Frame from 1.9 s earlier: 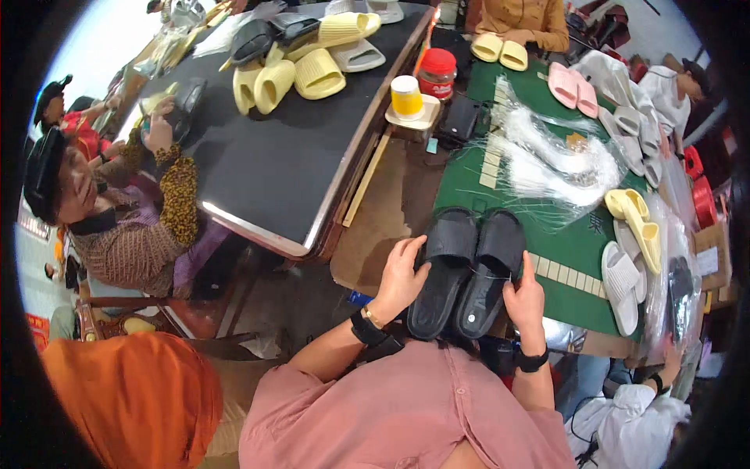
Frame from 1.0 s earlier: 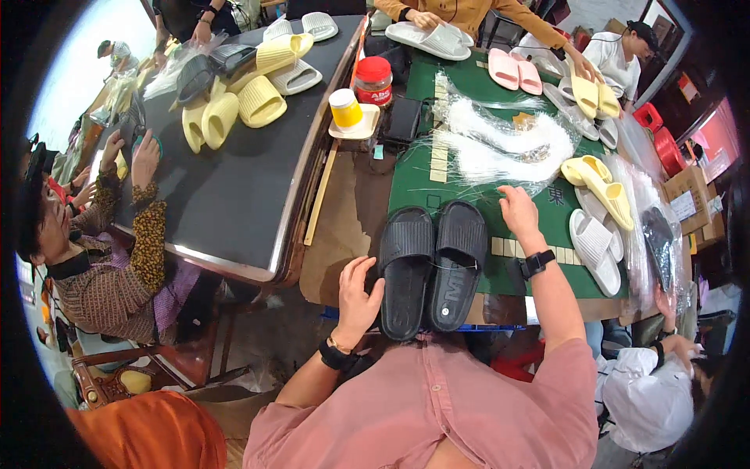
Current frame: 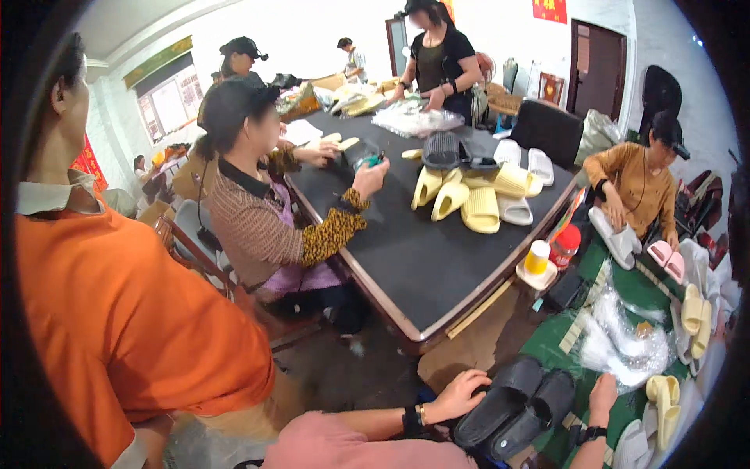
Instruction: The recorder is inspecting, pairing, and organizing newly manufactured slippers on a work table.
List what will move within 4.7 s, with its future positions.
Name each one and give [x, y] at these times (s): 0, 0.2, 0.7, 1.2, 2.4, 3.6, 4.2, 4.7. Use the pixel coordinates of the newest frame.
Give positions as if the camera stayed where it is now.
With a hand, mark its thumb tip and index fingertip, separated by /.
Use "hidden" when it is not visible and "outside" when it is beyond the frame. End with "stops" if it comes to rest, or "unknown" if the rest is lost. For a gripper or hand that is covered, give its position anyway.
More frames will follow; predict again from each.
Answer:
pair of black slippers: [516, 408] [517, 408] [517, 408] [514, 408] [530, 400] stops
clear plastic tie: hidden hidden hidden [620, 367] [515, 403] [489, 433] [479, 432] [517, 403]
left hand: [484, 394]/[489, 382] [485, 393]/[490, 381] [485, 397]/[490, 383] [487, 395]/[492, 383] [514, 393]/[514, 401] [473, 440]/[457, 438] [472, 429]/[454, 432] [503, 400]/[485, 399]
right hand: [599, 382]/[601, 382] [598, 383]/[599, 383] [604, 383]/[606, 384] [614, 375]/[613, 378] [537, 422]/[541, 419] [499, 448]/[503, 447] [501, 443]/[504, 441] [527, 426]/[533, 412]

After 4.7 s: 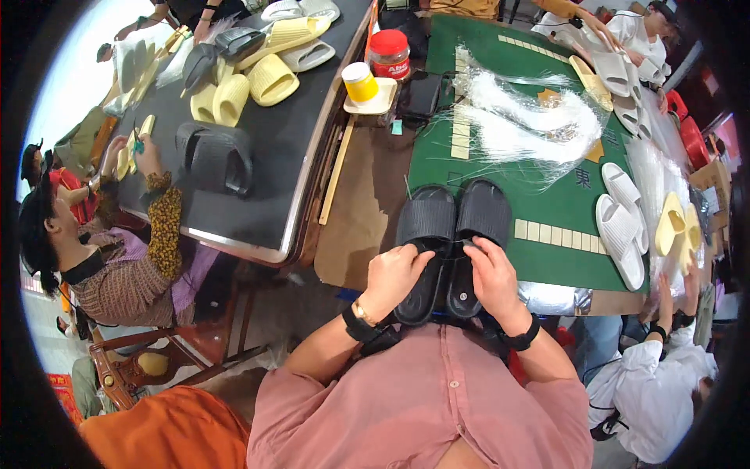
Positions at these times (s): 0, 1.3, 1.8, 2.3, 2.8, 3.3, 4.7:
pair of black slippers: [452, 240] [446, 263] [448, 264] [446, 265] [445, 265] [448, 268] [452, 247]
clear plastic tie: [448, 246] [457, 187] [457, 193] [458, 196] [457, 194] [461, 193] hidden
left hand: [429, 252]/[410, 262] [449, 192]/[447, 188] [449, 199]/[447, 193] [449, 200]/[447, 195] [449, 200]/[447, 195] [452, 197]/[450, 194] [222, 170]/[191, 176]
right hand: [478, 263]/[472, 247] [469, 191]/[469, 186] [466, 193]/[469, 190] [466, 194]/[470, 192] [467, 195]/[471, 192] [469, 195]/[472, 194] [503, 243]/[518, 212]

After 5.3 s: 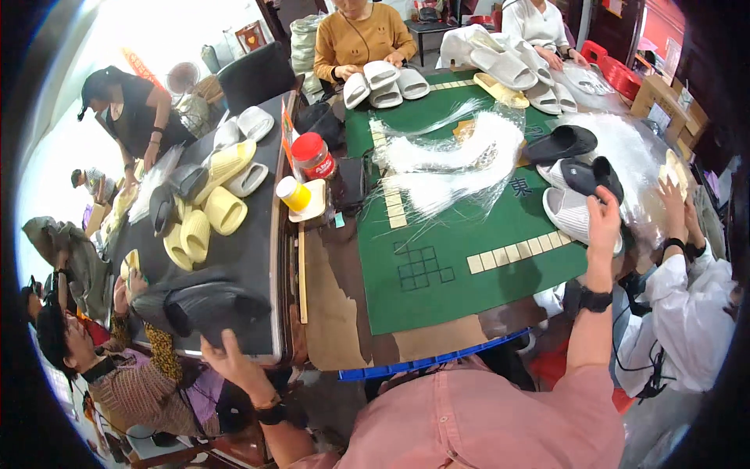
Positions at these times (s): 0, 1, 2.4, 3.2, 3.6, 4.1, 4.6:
pair of black slippers: [205, 308] [406, 318] [421, 306] [412, 304] stops
clear plastic tie: hidden hidden hidden [418, 321] [419, 342] [422, 360] [420, 326]
left hand: [226, 332]/[208, 327] [387, 336]/[350, 304] [381, 318]/[367, 294] [422, 324]/[429, 323] [355, 316]/[364, 320] [394, 338]/[396, 348] [399, 329]/[378, 313]
right hand: [589, 198]/[595, 189] [476, 291]/[484, 289] [465, 297]/[476, 266] [425, 308]/[420, 287] [452, 332]/[455, 331] [441, 344]/[448, 342] [442, 307]/[443, 303]

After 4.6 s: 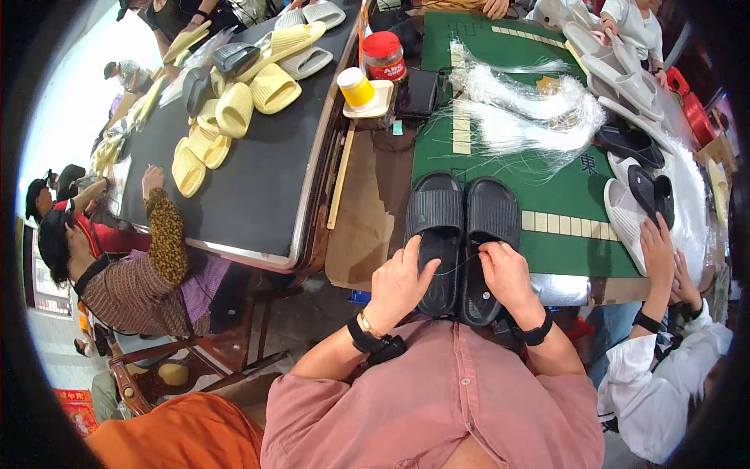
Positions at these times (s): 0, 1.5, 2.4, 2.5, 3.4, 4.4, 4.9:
pair of black slippers: [462, 244] [462, 244] [461, 264] [461, 264] [462, 270] [468, 245] [465, 247]
clear plastic tie: [455, 266] [476, 188] [466, 189] [466, 189] [476, 191] hidden hidden
left hand: [433, 263]/[416, 239] [437, 171]/[435, 167] [461, 190]/[460, 184] [461, 190]/[460, 184] [471, 192]/[469, 190] [231, 155]/[229, 150] [207, 187]/[204, 179]
right hand: [483, 254]/[484, 250] [516, 180]/[518, 184] [471, 194]/[473, 191] [471, 194]/[474, 191] [482, 193]/[483, 191] [511, 221]/[508, 218] [460, 257]/[480, 258]

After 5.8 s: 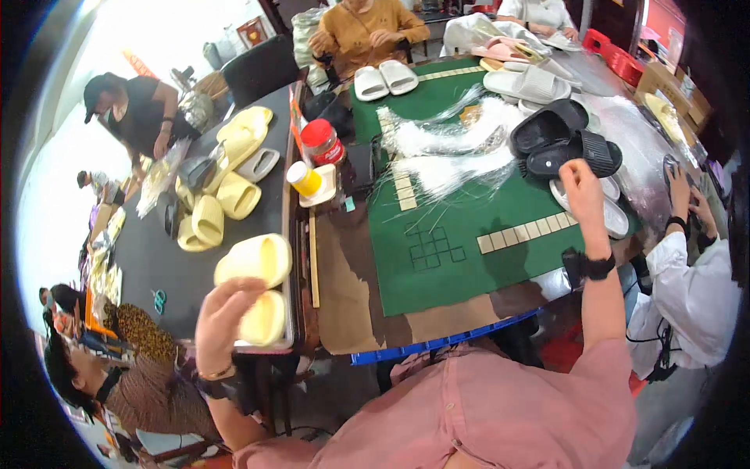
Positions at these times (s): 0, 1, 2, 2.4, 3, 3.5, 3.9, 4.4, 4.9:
pair of yellow slippers: [255, 287] [420, 280] [425, 268] [426, 272] [422, 279] [428, 285] stops
clear plastic tie: hidden hidden hidden hidden hidden [484, 196] [482, 214] [498, 207] [451, 234]
left hand: [248, 294]/[259, 285] [387, 296]/[373, 276] [448, 292]/[443, 289] [426, 290]/[424, 290] [426, 295]/[417, 292] [433, 295]/[421, 292] [430, 301]/[425, 291] [455, 294]/[456, 278] [459, 281]/[456, 262]
right hand: [562, 169]/[565, 171] [467, 278]/[474, 252] [456, 290]/[445, 276] [465, 279]/[463, 266] [476, 241]/[479, 229] [476, 214]/[480, 211] [480, 235]/[481, 233] [513, 221]/[513, 221] [481, 267]/[482, 267]

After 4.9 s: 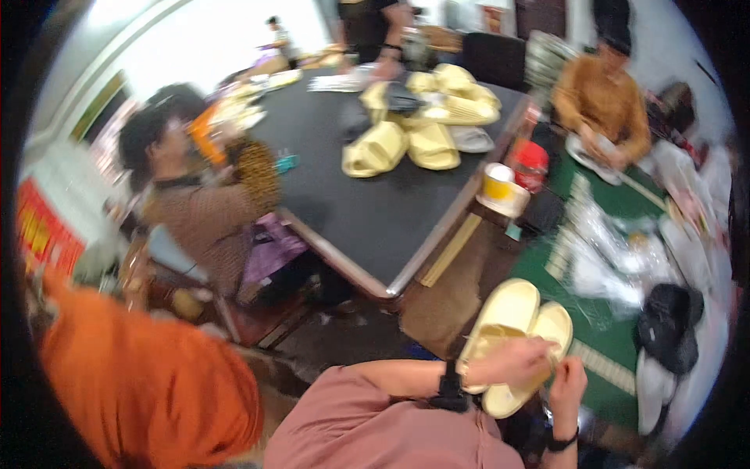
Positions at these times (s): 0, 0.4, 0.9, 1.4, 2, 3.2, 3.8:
clear plastic tie: [570, 323] [533, 314] [481, 299] [541, 361] [502, 389] [509, 349] [533, 314]
left hand: [545, 362]/[555, 346] [549, 344]/[551, 343] [536, 326]/[541, 333] [546, 352]/[548, 360] [494, 376]/[484, 389] [499, 332]/[485, 336] [500, 275]/[493, 267]
right hand: [562, 364]/[563, 366] [586, 341]/[589, 334] [606, 320]/[608, 311] [546, 370]/[545, 358] [514, 406]/[516, 401] [516, 372]/[520, 375] [576, 339]/[579, 339]

